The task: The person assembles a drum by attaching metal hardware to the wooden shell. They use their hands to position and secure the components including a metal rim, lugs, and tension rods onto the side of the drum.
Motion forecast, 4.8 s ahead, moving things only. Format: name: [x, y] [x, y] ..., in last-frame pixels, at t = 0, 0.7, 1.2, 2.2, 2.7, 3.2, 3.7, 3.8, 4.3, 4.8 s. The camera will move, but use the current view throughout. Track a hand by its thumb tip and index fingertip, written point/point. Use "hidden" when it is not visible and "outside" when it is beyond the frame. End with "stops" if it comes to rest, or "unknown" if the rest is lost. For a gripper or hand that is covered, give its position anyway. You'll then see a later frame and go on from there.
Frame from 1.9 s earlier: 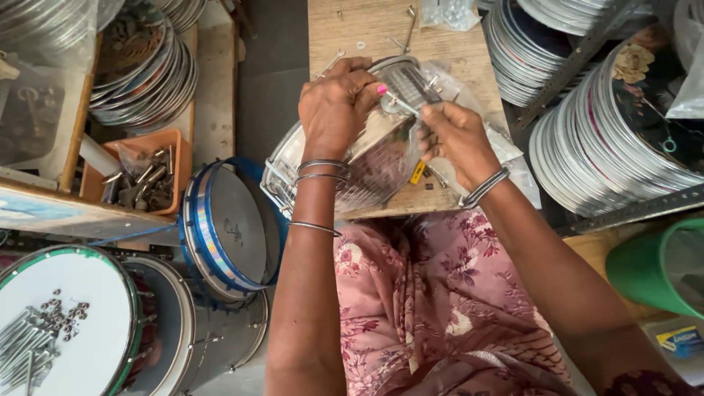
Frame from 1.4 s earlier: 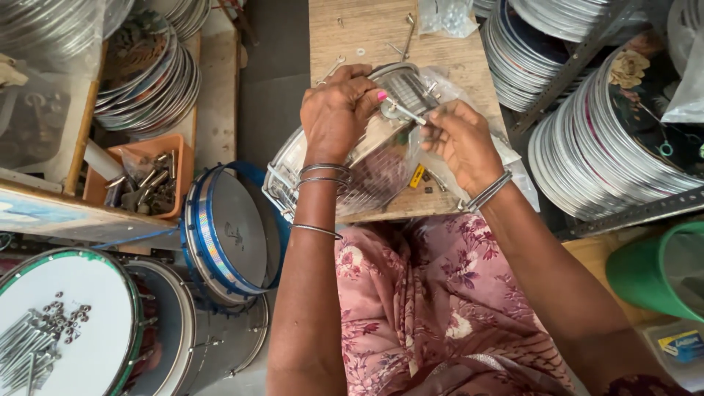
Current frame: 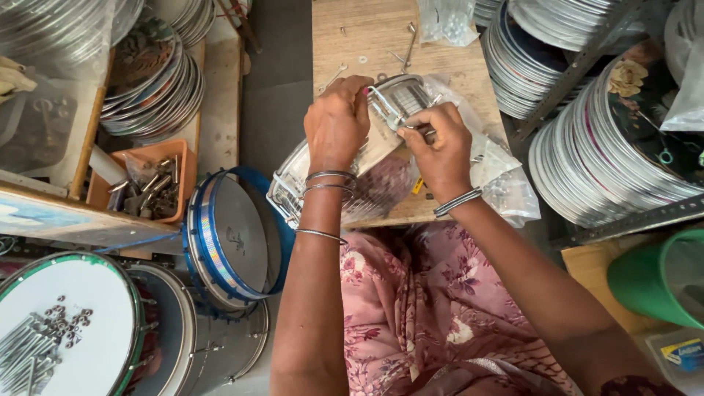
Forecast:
hooked metal tension rod: [385, 106] [384, 102] [386, 101] [396, 118] [401, 119] stops
left hand: [365, 92]/[369, 82] [361, 85]/[366, 81] [360, 83]/[364, 76] [381, 103]/[378, 94] [395, 108]/[381, 100] [395, 98]/[382, 93] stops
right hand: [401, 129]/[410, 124] [403, 132]/[408, 115] [400, 130]/[407, 119] [408, 138]/[413, 133] [414, 132]/[423, 122] [421, 121]/[424, 122] [409, 133]/[419, 123] [416, 119]/[421, 117] [409, 130]/[420, 123] [415, 120]/[419, 122]

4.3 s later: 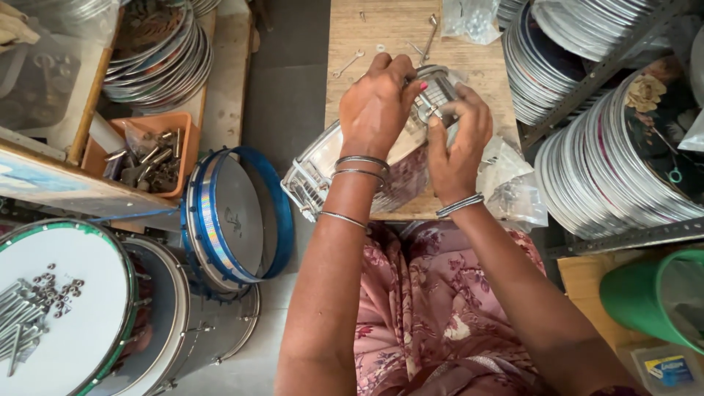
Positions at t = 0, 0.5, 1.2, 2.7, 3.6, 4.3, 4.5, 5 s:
chrome drum with rim and colourful head: [374, 146] [376, 148] [377, 144] [384, 136] [388, 166] [400, 171] [392, 171] [390, 147]
hooked metal tension rod: [426, 102] [427, 103] [428, 101] [415, 109] [403, 205] [383, 242] [362, 230] [318, 215]
left hand: [422, 86]/[409, 79] [423, 85]/[410, 80] [423, 82]/[410, 79] [405, 89]/[399, 84] [381, 218]/[368, 192] [357, 244]/[355, 220] [340, 236]/[339, 212] [429, 183]/[386, 89]
right hand: [434, 118]/[444, 112] [440, 108]/[443, 111] [440, 106]/[443, 109] [460, 103]/[464, 92] [445, 145]/[447, 136] [440, 178]/[438, 161] [413, 166]/[414, 154] [415, 134]/[417, 116]

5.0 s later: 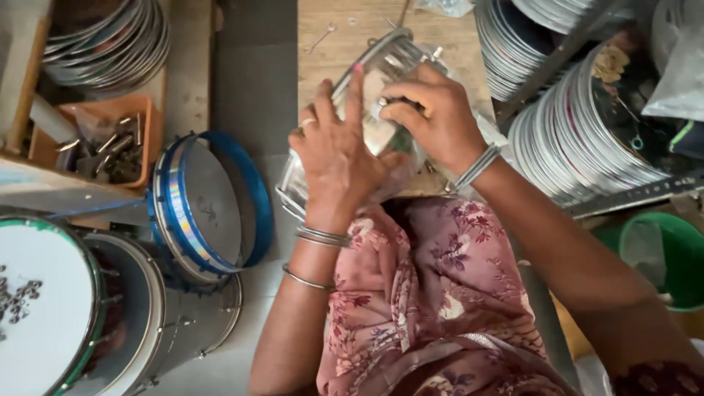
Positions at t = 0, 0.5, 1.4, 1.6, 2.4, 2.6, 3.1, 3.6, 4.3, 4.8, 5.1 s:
chrome drum with rim and colourful head: [361, 126] [353, 109] [352, 102] [351, 108] [339, 109] [342, 113] [331, 127] [322, 140] [325, 128] stops
hooked metal tension rod: [292, 202] hidden hidden hidden hidden hidden [270, 195] [270, 194] [275, 190] [279, 192] [280, 194]
hooked metal tension rod: hidden hidden hidden hidden [488, 93] [457, 97] [368, 73] [361, 72] [352, 72] [340, 71] [333, 70]
left hand: [403, 161]/[352, 65] [370, 121]/[293, 40] [363, 115]/[280, 38] [363, 116]/[282, 42] [375, 116]/[288, 37] [378, 122]/[295, 40] [372, 138]/[296, 52] [376, 141]/[306, 52] [378, 131]/[299, 47] [375, 132]/[304, 49] [363, 121]/[293, 53]
right hand: [385, 111]/[386, 92] [480, 121]/[475, 117] [456, 147]/[459, 141] [471, 148]/[470, 145] [485, 96]/[480, 100] [464, 103]/[453, 95] [403, 68]/[377, 60] [366, 65]/[364, 61] [366, 84]/[366, 58] [350, 82]/[350, 64] [343, 75]/[343, 70]

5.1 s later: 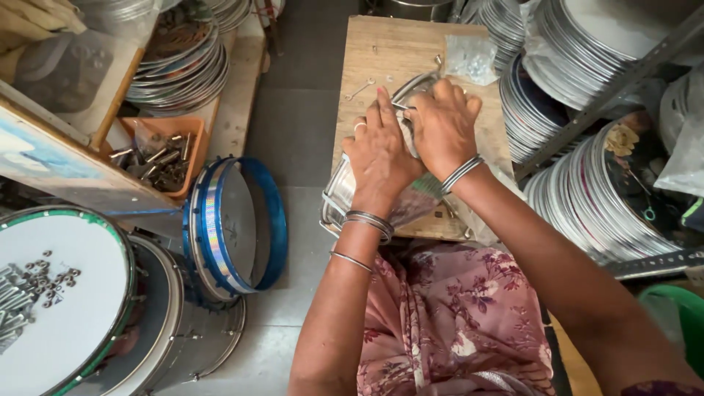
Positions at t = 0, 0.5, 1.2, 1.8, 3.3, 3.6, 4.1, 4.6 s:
chrome drum with rim and colourful head: [391, 154] [392, 158] [396, 157] [391, 161] [391, 174] [377, 152] [402, 149] [393, 154]
hooked metal tension rod: [334, 205] [335, 206] [340, 204] [341, 208] hidden hidden [341, 189] [335, 197]
hooked metal tension rod: [404, 108] [406, 104] [406, 103] [414, 103] hidden hidden [425, 97] [415, 98]
left hand: [420, 154]/[376, 88] [435, 171]/[384, 86] [438, 164]/[382, 97] [444, 171]/[392, 107] [446, 126]/[386, 76] [418, 140]/[357, 73] [439, 144]/[400, 73] [435, 143]/[384, 75]
right hand: [411, 113]/[412, 109] [410, 109]/[422, 104] [413, 105]/[418, 102] [421, 106]/[424, 104] [351, 92]/[347, 90] [430, 92]/[423, 88] [438, 114]/[448, 103] [432, 116]/[442, 109]

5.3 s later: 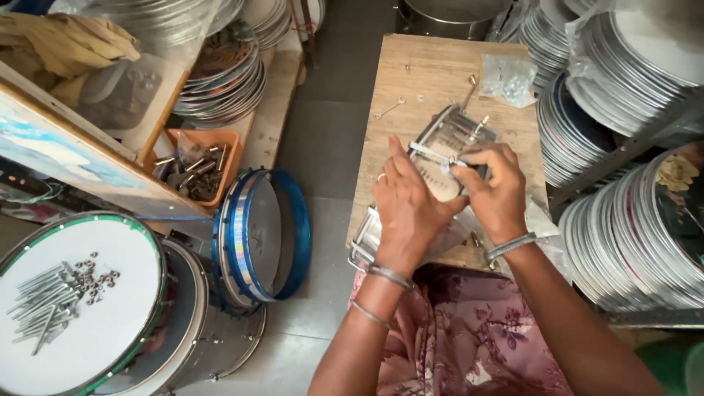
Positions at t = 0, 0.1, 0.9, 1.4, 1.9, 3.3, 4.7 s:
chrome drum with rim and colourful head: [420, 187] [423, 190] [430, 193] [436, 190] [442, 189] stops
hooked metal tension rod: [362, 252] [362, 254] hidden hidden hidden [443, 244] [441, 242]
hooked metal tension rod: [432, 154] [434, 160] [450, 164] [475, 171] [478, 175] [468, 169] [464, 167]
left hand: [468, 199]/[391, 136] [465, 205]/[388, 144] [433, 166]/[421, 164] [459, 173]/[442, 168] [461, 171]/[457, 153] [447, 169]/[446, 150] [446, 167]/[440, 149]
right hand: [456, 170]/[466, 163] [457, 175]/[469, 167] [476, 182]/[482, 174] [500, 189]/[507, 181] [510, 182]/[507, 172] [494, 178]/[501, 169] [483, 175]/[486, 171]

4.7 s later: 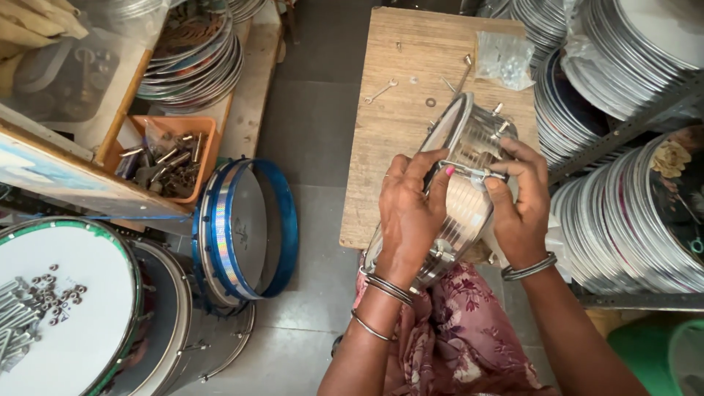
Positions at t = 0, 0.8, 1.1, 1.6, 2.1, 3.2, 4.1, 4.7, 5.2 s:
chrome drum with rim and colourful head: [445, 192] [444, 195] [447, 196] [447, 194] [456, 198] [476, 189] [463, 197] [470, 198] [459, 193]
hooked metal tension rod: [466, 169] [464, 171] [474, 176] [478, 177] [483, 181] [478, 170] [472, 174] [475, 173] [467, 169]
left hand: [447, 171]/[440, 150] [426, 166]/[427, 158] [456, 176]/[440, 156] [459, 173]/[460, 161] [460, 174]/[463, 162] [452, 168]/[457, 154] [447, 169]/[451, 154] [450, 169]/[457, 156] [445, 166]/[448, 151]
right hand: [488, 179]/[490, 172] [487, 189]/[494, 175] [490, 192]/[503, 180] [496, 188]/[501, 166] [538, 204]/[521, 201] [591, 299]/[563, 286] [528, 296]/[498, 275] [525, 303]/[496, 282] [505, 176]/[501, 158]

